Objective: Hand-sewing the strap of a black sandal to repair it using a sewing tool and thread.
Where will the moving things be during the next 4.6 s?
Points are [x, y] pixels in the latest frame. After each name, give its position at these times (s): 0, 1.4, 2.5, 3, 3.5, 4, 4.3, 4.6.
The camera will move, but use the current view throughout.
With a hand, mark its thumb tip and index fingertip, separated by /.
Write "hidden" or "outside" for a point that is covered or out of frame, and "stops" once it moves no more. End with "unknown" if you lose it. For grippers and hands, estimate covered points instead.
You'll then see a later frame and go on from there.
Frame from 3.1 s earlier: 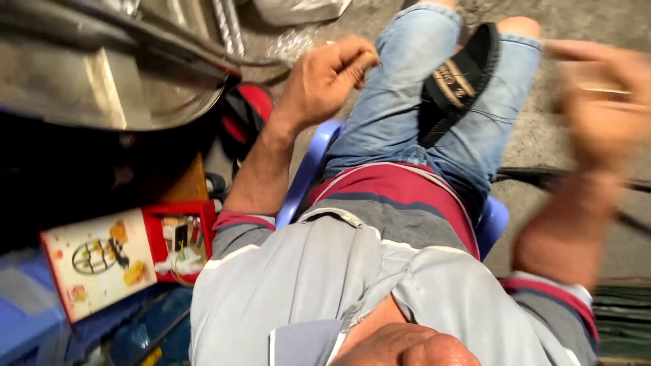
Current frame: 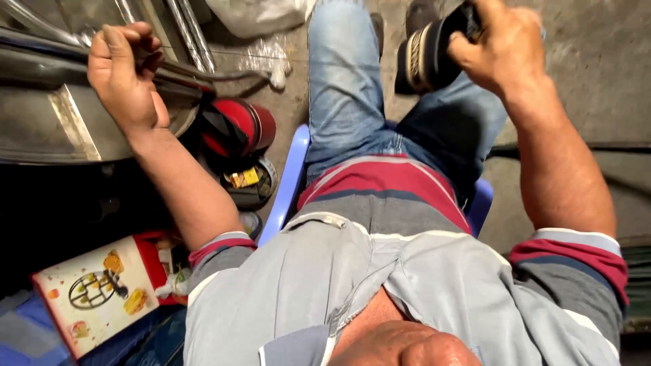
black slide sandal: [437, 51] [423, 57] [424, 54] [426, 46] [427, 44] [431, 56] [431, 59] [432, 51]
brass-collared sewing awl: hidden hidden [467, 90] [458, 86] [450, 82] [441, 78] [441, 78] [447, 78]
left hand: [106, 26]/[131, 35] [430, 91]/[430, 78] [431, 87]/[436, 77] [424, 71]/[431, 73] [421, 86]/[440, 66] [419, 73]/[428, 55] [414, 70]/[425, 51] [422, 80]/[440, 69]
right hand: [453, 46]/[454, 13] [465, 91]/[445, 74] [453, 81]/[443, 72] [453, 86]/[442, 74] [450, 91]/[441, 70] [448, 86]/[443, 72] [447, 87]/[443, 72] [450, 99]/[445, 74]

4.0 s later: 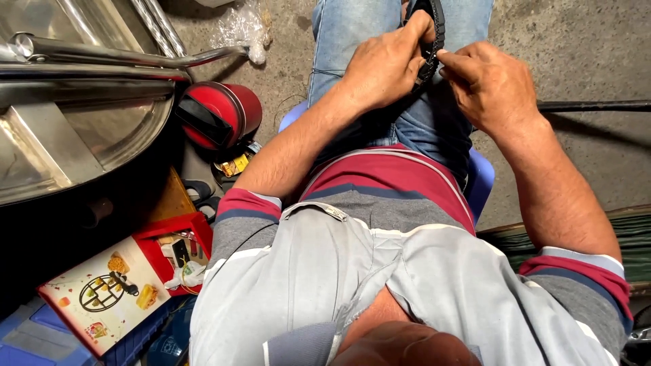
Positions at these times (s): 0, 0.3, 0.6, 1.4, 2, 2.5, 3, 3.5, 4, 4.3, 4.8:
black slide sandal: [427, 41] [427, 43] [427, 35] [418, 45] [404, 59] [406, 50] [406, 56] [400, 55] [412, 51] [418, 33] [415, 48]
brass-collared sewing awl: [439, 61] [439, 62] [446, 63] [467, 66] [578, 19] [460, 53] [461, 59] [462, 65] [464, 63] [460, 68] [459, 74]
dark sewing thread: [331, 73] [328, 73] [327, 75] [437, 67] [470, 43] [415, 57] [458, 63] [424, 62] [417, 55] [433, 59] [430, 71]
left hand: [414, 61]/[423, 40] [407, 57]/[420, 34] [418, 68]/[438, 55] [407, 79]/[409, 61] [389, 64]/[386, 54] [401, 63]/[394, 51] [382, 85]/[382, 94] [341, 29]/[361, 44] [404, 63]/[417, 54] [419, 79]/[418, 27] [412, 90]/[413, 43]
right hand: [447, 71]/[440, 54] [446, 71]/[441, 55] [450, 85]/[443, 55] [448, 73]/[450, 75] [539, 5]/[538, 11] [427, 55]/[429, 52] [623, 34]/[631, 9] [441, 64]/[438, 65] [441, 64]/[437, 64] [437, 60]/[438, 58] [437, 72]/[440, 70]

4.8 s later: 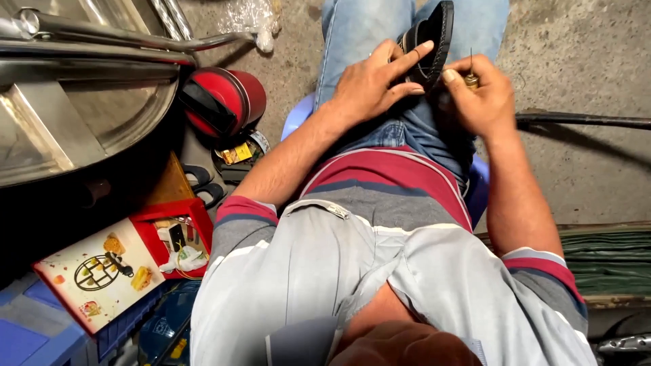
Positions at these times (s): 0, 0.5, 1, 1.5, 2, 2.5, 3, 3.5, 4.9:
black slide sandal: [427, 49] [414, 55] [428, 37] [431, 37] [431, 33] [438, 29] [434, 29] [427, 45] [424, 47]
brass-collared sewing awl: [471, 78] [454, 70] [437, 62] hidden hidden hidden [445, 60] [492, 70] hidden
dark sewing thread: [441, 73] [361, 43] [334, 127] [344, 69] [347, 71] [340, 79] [373, 72] [453, 60] [465, 68]
left hand: [422, 91]/[426, 44] [212, 11]/[206, 0] [428, 74]/[422, 57] [435, 71]/[439, 60] [438, 67]/[443, 59] [430, 57]/[439, 56] [425, 71]/[442, 55] [414, 61]/[416, 45] [402, 82]/[404, 92]
right hand: [448, 75]/[451, 73] [541, 35]/[535, 14] [462, 76]/[440, 58] [465, 79]/[451, 54] [457, 61]/[449, 54] [457, 70]/[443, 55] [454, 68]/[448, 56] [457, 77]/[468, 50] outside

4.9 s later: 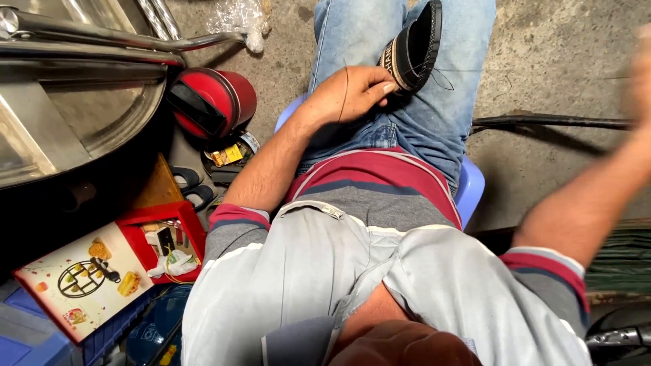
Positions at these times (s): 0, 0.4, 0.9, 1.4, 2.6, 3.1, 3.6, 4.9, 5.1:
black slide sandal: [412, 53] [413, 53] [421, 49] [409, 58] [426, 36] [429, 33] [422, 51] [422, 47] [424, 46]
brass-collared sewing awl: hidden [459, 67] [466, 73] [517, 37] hidden hidden hidden [482, 65] [470, 70]
dark sewing thread: [453, 73] [431, 63] [427, 63] [291, 36] [337, 45] [339, 45] [403, 55] [442, 58] [433, 65]
left hand: [391, 87]/[393, 97] [392, 101]/[404, 112] [413, 68]/[426, 62] outside [430, 71]/[434, 64] [434, 70]/[438, 67] [411, 50]/[413, 51] [419, 68]/[446, 35] [421, 68]/[446, 27]
right hand: [646, 35]/[641, 72] [443, 65]/[444, 68] [445, 69]/[444, 71] [523, 43]/[509, 31] [459, 82]/[445, 58] [460, 68]/[446, 57] [444, 67]/[440, 57] [453, 65]/[454, 60] [446, 67]/[447, 62]

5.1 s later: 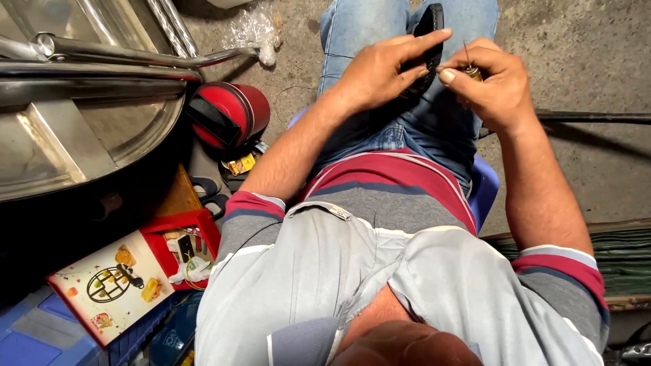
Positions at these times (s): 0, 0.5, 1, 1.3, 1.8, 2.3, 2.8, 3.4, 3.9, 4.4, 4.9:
black slide sandal: [425, 51] [420, 54] [416, 58] [416, 54] [422, 55] [412, 59] [423, 50] [432, 40] stops
brass-collared sewing awl: [472, 72] hidden hidden hidden [471, 75] [455, 68] [438, 61] hidden hidden hidden hidden
dark sewing thread: [435, 69] [417, 61] [466, 65] [438, 74] [436, 65] [386, 48] [334, 30] [344, 55] [344, 51] [349, 42] [343, 50]
left hand: [424, 72]/[447, 32] [407, 61]/[416, 52] [395, 70]/[388, 78] [394, 92]/[401, 95] [420, 75]/[428, 56] [389, 35]/[397, 35] [414, 65]/[417, 49] [439, 69]/[438, 68] stops
right hand: [448, 70]/[449, 65] [434, 62]/[434, 60] [615, 39]/[610, 27] [447, 73]/[451, 60] [451, 68]/[447, 66] [475, 47]/[471, 42] [460, 72]/[444, 58] [465, 75]/[453, 57] [466, 63]/[452, 53] [477, 71]/[457, 55] [467, 63]/[451, 53]

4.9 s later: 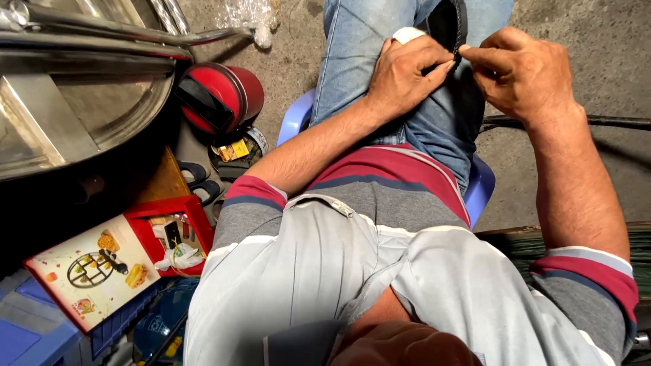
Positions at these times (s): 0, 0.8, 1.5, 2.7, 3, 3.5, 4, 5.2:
black slide sandal: [446, 30] [449, 35] [445, 47] [429, 50] [431, 50] [429, 48] [435, 73] [427, 60]
brass-collared sewing awl: hidden hidden hidden [476, 87] [474, 55] [479, 65] [483, 75] [473, 87]
dark sewing thread: [351, 36] [351, 41] [484, 52] [438, 62] [433, 51] [477, 55] [445, 72] [441, 87]
left hand: [451, 63]/[453, 62] [458, 55]/[460, 59] [440, 53]/[482, 38] [398, 78]/[420, 30] [420, 47]/[434, 24] [395, 86]/[398, 81] [390, 58]/[409, 65] [428, 99]/[429, 58]
right hand: [479, 58]/[464, 47] [469, 66]/[464, 54] [519, 79]/[502, 55] [460, 61]/[456, 67] [450, 49]/[452, 46] [567, 50]/[581, 27] [462, 73]/[459, 68] [446, 88]/[452, 93]

